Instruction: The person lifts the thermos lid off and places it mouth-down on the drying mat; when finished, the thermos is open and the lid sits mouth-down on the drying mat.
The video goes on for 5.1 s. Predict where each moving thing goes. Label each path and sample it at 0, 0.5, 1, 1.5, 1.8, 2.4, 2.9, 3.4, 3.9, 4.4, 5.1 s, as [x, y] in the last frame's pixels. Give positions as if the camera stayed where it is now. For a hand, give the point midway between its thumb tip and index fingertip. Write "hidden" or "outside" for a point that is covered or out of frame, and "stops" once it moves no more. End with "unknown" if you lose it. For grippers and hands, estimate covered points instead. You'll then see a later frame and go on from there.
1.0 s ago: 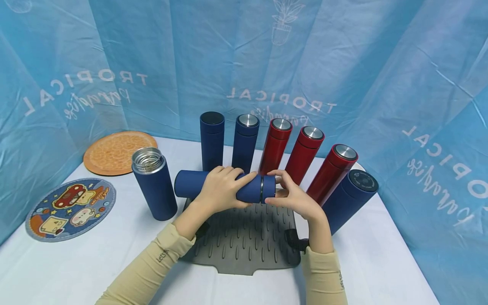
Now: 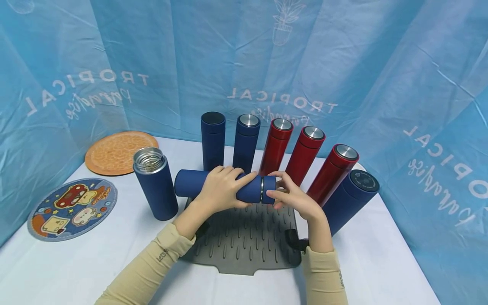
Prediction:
blue thermos body: [219, 186] [220, 186] [220, 182] [209, 162] [198, 156] [190, 158] [184, 155] [177, 153] stops
blue thermos lid: [270, 190] [271, 188] [282, 181] [282, 181] [281, 182] [279, 182] [279, 183] [277, 182] [277, 182] [276, 182] [249, 181]
left hand: [249, 189] [249, 188] [245, 180] [222, 153] [206, 145] [190, 143] [181, 141] [170, 136] stops
right hand: [264, 183] [265, 188] [275, 182] [276, 182] [274, 183] [273, 184] [272, 184] [270, 184] [270, 184] [269, 184] [241, 177]

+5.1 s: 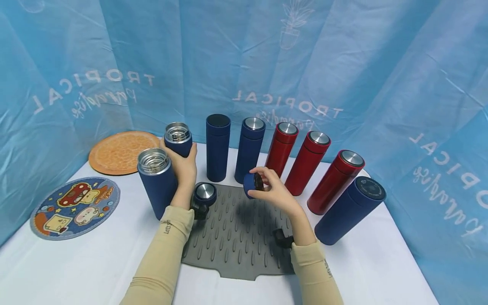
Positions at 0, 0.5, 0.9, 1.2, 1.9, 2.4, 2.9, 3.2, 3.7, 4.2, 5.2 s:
blue thermos lid: [253, 185] [232, 189] [226, 195] stops
right hand: [245, 180] [223, 186] [220, 194] [219, 195] [222, 189] [245, 183] [272, 187] [280, 189] [284, 194] [282, 198] [282, 198]

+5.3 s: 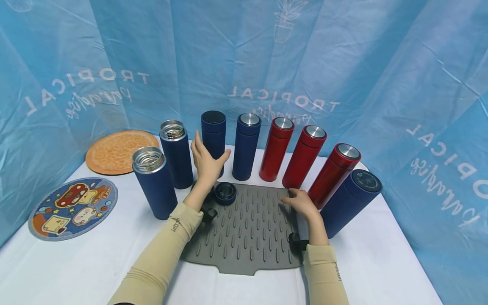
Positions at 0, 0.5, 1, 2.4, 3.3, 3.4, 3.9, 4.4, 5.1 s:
blue thermos body: [213, 150] [214, 150] [214, 150] [221, 158] [230, 183] [229, 184] [229, 185] [226, 184] [222, 184]
blue thermos lid with black top: [213, 120] [214, 120] [214, 120] [221, 127] [273, 181] [275, 184] [276, 189] [275, 187] [270, 188]
left hand: [209, 140] [209, 136] [210, 136] [219, 142] [250, 181] [251, 184] [252, 187] [250, 187] [244, 188]
right hand: [280, 194] [280, 194] [280, 195] [279, 194] [278, 174] [279, 174] [271, 179] [269, 179] [262, 182]

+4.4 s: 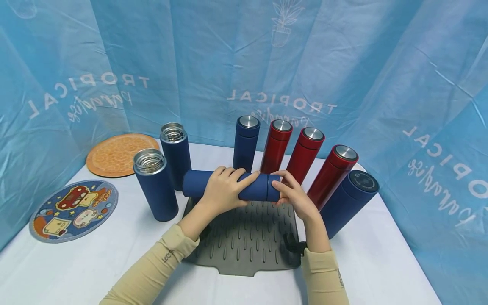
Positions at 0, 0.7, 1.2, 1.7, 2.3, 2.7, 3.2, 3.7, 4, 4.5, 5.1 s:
right hand: [268, 180] [261, 183] [265, 177] [264, 183] [262, 184] [261, 187] [260, 189] [264, 182] stops

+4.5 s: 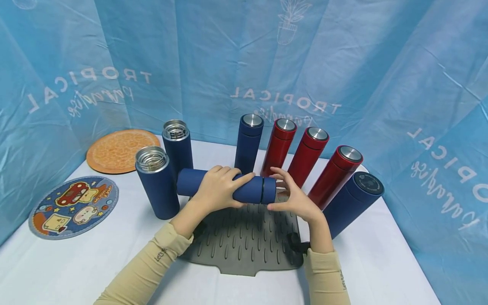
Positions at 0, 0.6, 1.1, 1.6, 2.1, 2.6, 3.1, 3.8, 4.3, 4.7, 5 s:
right hand: [264, 183] [265, 184] [265, 179] [264, 184] [265, 186] [266, 189] [269, 195] [266, 191] [269, 179] stops

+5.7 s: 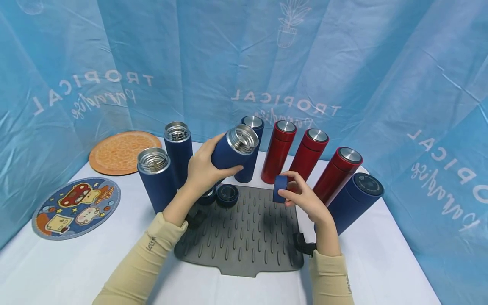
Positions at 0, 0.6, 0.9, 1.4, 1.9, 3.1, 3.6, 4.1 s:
blue thermos body: [226, 156] [220, 152] [220, 154] [218, 154] [215, 152] [215, 150] hidden hidden
blue thermos lid with black top: [280, 189] [278, 190] [277, 190] [277, 190] [276, 191] [254, 191] [247, 195] [247, 196]
left hand: [228, 150] [217, 144] [217, 148] [215, 149] [212, 141] [209, 137] unknown
right hand: [275, 183] [273, 184] [273, 184] [272, 185] [271, 185] [245, 189] [240, 194] [239, 194]

